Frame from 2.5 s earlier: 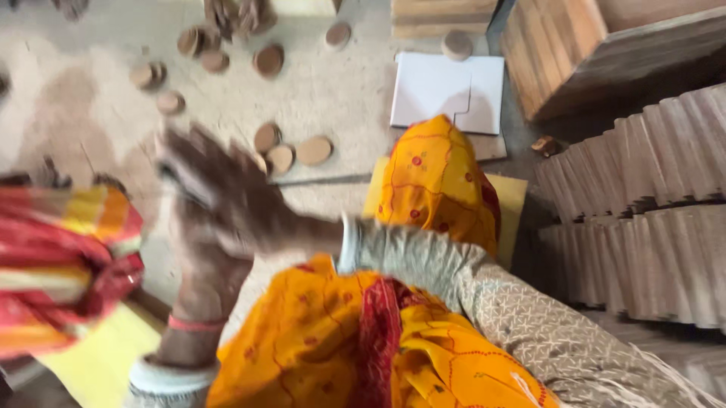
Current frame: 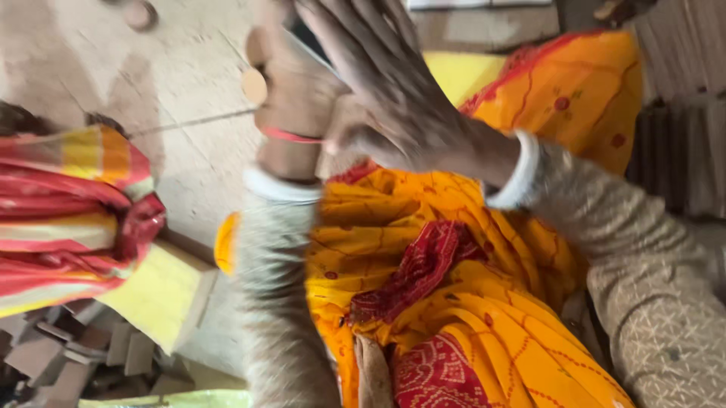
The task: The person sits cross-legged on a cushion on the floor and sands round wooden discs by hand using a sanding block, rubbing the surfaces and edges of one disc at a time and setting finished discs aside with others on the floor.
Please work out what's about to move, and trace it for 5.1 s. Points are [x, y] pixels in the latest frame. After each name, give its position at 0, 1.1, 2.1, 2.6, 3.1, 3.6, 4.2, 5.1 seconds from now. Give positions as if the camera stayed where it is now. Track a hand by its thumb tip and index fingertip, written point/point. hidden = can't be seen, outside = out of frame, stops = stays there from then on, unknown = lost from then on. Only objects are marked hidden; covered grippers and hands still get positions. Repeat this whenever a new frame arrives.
stack of round wooden discs: hidden hidden hidden [357, 121] hidden hidden [386, 137] [402, 125]
dark folded sandpaper pad: [309, 41] [356, 136] [344, 120] [349, 119] [336, 128] [347, 124] [348, 84] [351, 106]
left hand: outside [356, 129]/[372, 103] [338, 126]/[348, 88] [344, 125]/[350, 98] [328, 149]/[334, 107] [345, 151]/[341, 105] [357, 118]/[369, 89] [394, 120]/[397, 104]
right hand: [358, 149]/[344, 15] [359, 157]/[357, 113] [344, 148]/[346, 101] [348, 152]/[355, 99] [339, 168]/[343, 111] [352, 151]/[351, 107] [343, 113]/[350, 71] [350, 127]/[353, 84]

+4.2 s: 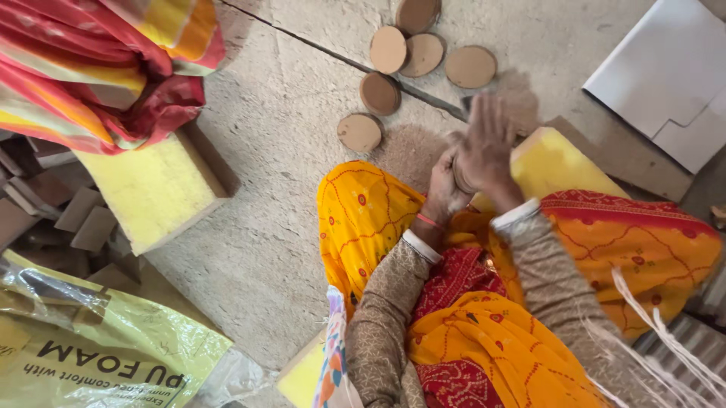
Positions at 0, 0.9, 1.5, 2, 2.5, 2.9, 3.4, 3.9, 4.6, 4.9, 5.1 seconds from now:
stack of round wooden discs: [462, 172] [478, 168] [489, 166] [485, 164] [482, 157] [489, 168] [483, 167] [483, 162] [474, 168] [469, 169] [475, 165]
dark folded sandpaper pad: [470, 108] [459, 130] [493, 115] [486, 129] [491, 127] [493, 113] [492, 125] [501, 138] [491, 161] [473, 164] [489, 161]
left hand: [448, 137]/[477, 119] [479, 164]/[488, 147] [479, 132]/[498, 122] [475, 136]/[495, 121] [469, 132]/[484, 117] [475, 136]/[498, 123] [473, 137]/[496, 123] [474, 131]/[498, 130] [474, 173]/[475, 166] [476, 167]/[472, 170] [479, 169]/[480, 161]
right hand: [449, 134]/[477, 93] [446, 151]/[471, 109] [469, 127]/[496, 91] [468, 152]/[492, 112] [453, 151]/[481, 109] [470, 134]/[500, 93] [463, 150]/[485, 103] [486, 132]/[497, 110] [481, 163]/[482, 124] [468, 181]/[481, 142] [481, 160]/[476, 126]

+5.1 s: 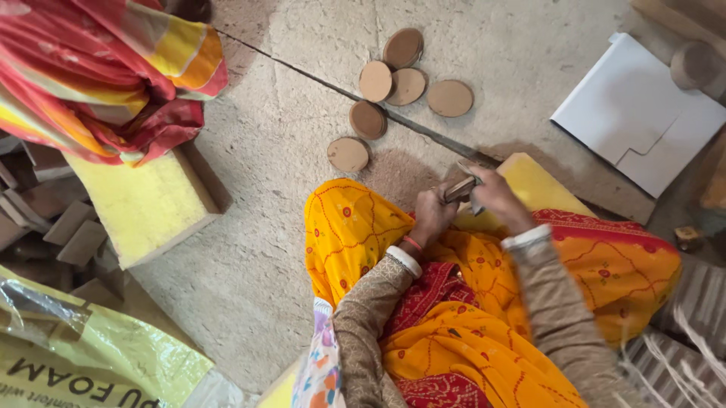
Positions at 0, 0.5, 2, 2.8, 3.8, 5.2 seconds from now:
stack of round wooden discs: [458, 189] [467, 190] [473, 195] [457, 193] [455, 191] [438, 197]
dark folded sandpaper pad: [471, 185] [480, 186] [484, 210] [461, 188] [461, 187] [437, 163]
left hand: [463, 193]/[463, 185] [470, 194]/[471, 185] [474, 199]/[475, 187] [470, 189]/[466, 183] [465, 195]/[461, 185] [433, 168]/[452, 173]
right hand: [463, 184]/[459, 153] [470, 182]/[469, 161] [476, 193]/[468, 178] [457, 208]/[467, 179] [456, 215]/[466, 188] [447, 183]/[434, 158]

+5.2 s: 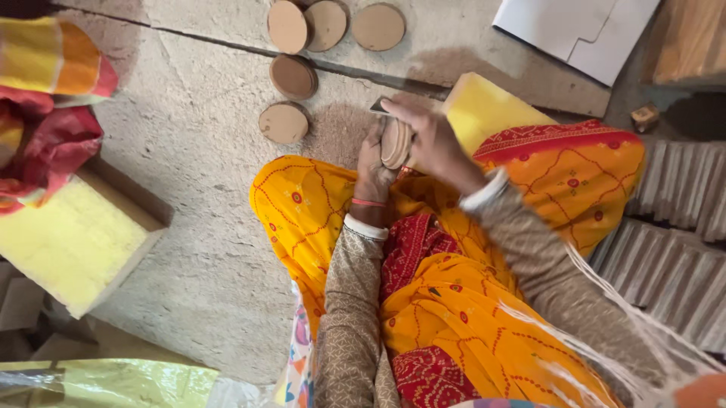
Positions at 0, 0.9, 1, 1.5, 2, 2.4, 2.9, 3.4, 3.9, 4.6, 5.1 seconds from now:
stack of round wooden discs: [395, 143] [404, 152] [399, 150] [398, 152] [394, 149] [400, 134] [400, 134] [390, 103] [391, 131] [393, 122] [392, 124]
dark folded sandpaper pad: [383, 107] [403, 120] [398, 117] [398, 120] [393, 116] [413, 105] [405, 98] [379, 122] [394, 100] [388, 78] [386, 84]
left hand: [382, 112]/[402, 114] [377, 115]/[389, 106] [373, 119]/[386, 109] [372, 115]/[387, 110] [367, 116]/[383, 112] [388, 114]/[401, 117] [380, 115]/[390, 109] [375, 111]/[386, 117] [378, 115]/[395, 126] [375, 108]/[394, 111] [376, 107]/[393, 110]
right hand: [400, 126]/[379, 102] [429, 143]/[393, 115] [419, 136]/[387, 109] [433, 143]/[397, 115] [427, 145]/[394, 117] [453, 128]/[413, 101] [425, 128]/[399, 99] [387, 141]/[384, 115] [398, 136]/[390, 102] [412, 111]/[390, 74] [409, 107]/[386, 73]

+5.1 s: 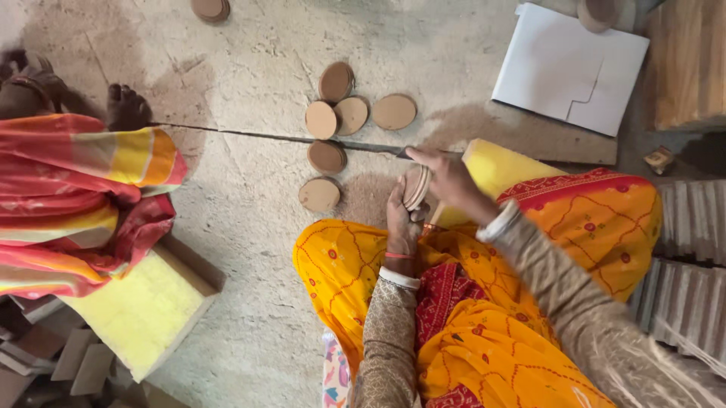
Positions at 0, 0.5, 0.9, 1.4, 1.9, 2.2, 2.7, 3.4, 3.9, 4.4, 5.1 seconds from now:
stack of round wooden discs: [415, 187] [419, 186] [422, 185] [426, 183] [425, 185] [412, 183] [416, 186] [431, 188] [437, 196] [427, 198] [419, 199]
dark folded sandpaper pad: [406, 154] [415, 155] [416, 157] [424, 157] [425, 159] [413, 196] [410, 196] [430, 160] [427, 158] [420, 164] [411, 166]
left hand: [399, 174]/[415, 175] [400, 178]/[416, 176] [401, 174]/[416, 169] [407, 170]/[418, 172] [404, 174]/[418, 168] [392, 181]/[408, 174] [394, 182]/[413, 177] [409, 174]/[428, 176] [426, 176]/[437, 171] [408, 173]/[420, 168] [398, 178]/[413, 169]
right hand: [429, 172]/[405, 145] [434, 174]/[411, 151] [434, 171]/[411, 148] [444, 174]/[423, 150] [439, 174]/[420, 153] [428, 204]/[411, 179] [427, 201]/[413, 176] [440, 179]/[421, 151] [465, 180]/[437, 151] [434, 187]/[413, 166] [435, 186]/[408, 169]

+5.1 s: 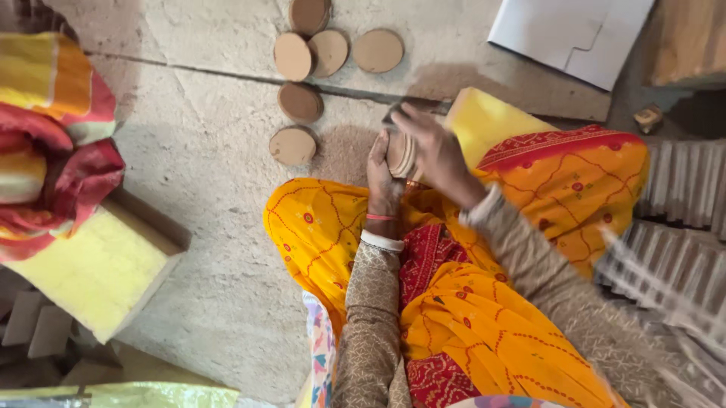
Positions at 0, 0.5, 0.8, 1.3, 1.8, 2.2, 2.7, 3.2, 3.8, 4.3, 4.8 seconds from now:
stack of round wooden discs: [400, 153] [403, 154] [409, 155] [410, 152] [418, 151] [394, 147] [401, 133] [393, 132] [405, 139] [414, 136] [419, 165]
dark folded sandpaper pad: [394, 116] [394, 119] [404, 125] [408, 122] [411, 121] [394, 151] [409, 109] [390, 158] [407, 144] [464, 148] [457, 156]
left hand: [379, 129]/[396, 120] [377, 130]/[387, 121] [381, 126]/[389, 116] [383, 124]/[394, 112] [402, 126]/[409, 120] [377, 130]/[395, 124] [382, 128]/[396, 117] [378, 127]/[396, 124] [388, 127]/[400, 118] [405, 137]/[405, 131] [426, 175]/[422, 154]
right hand: [419, 139]/[390, 119] [420, 139]/[393, 122] [423, 146]/[397, 124] [426, 149]/[406, 119] [447, 148]/[418, 117] [425, 170]/[399, 146] [438, 134]/[409, 105] [415, 172]/[396, 153] [430, 159]/[407, 137] [480, 144]/[458, 124] [452, 157]/[453, 143]

